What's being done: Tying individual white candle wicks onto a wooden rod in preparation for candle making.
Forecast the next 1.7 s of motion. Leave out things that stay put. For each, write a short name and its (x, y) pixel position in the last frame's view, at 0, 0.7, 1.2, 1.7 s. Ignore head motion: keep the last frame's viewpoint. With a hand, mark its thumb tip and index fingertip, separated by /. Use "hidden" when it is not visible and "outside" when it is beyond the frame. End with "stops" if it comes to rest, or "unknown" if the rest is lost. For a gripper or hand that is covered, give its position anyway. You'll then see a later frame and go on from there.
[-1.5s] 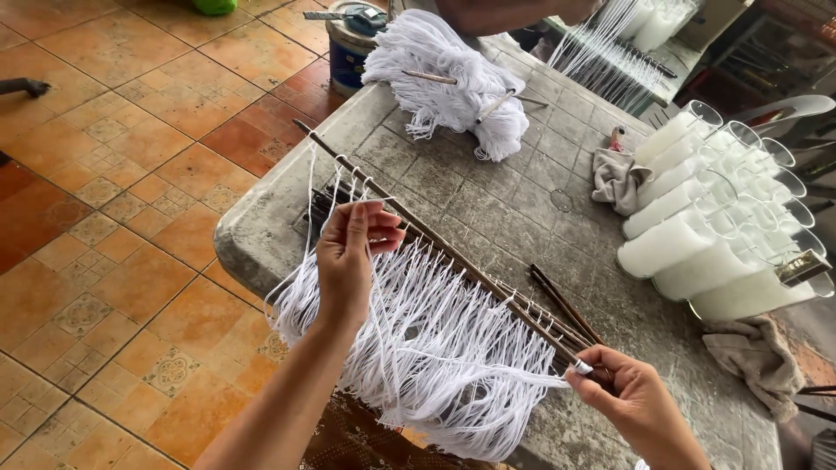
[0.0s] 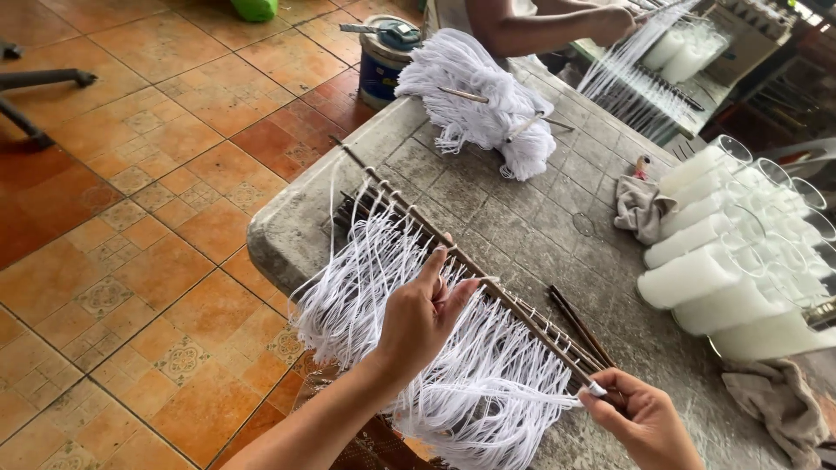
wooden rod with tied wicks: (468, 265) (503, 284) hidden hidden
small bunch of white wicks: (516, 393) (542, 416) hidden hidden
left hand: (470, 289)/(446, 252) (444, 270)/(447, 248) (393, 218)/(380, 193) (390, 216)/(398, 186)
right hand: (583, 403)/(581, 400) (615, 417)/(619, 413) unknown

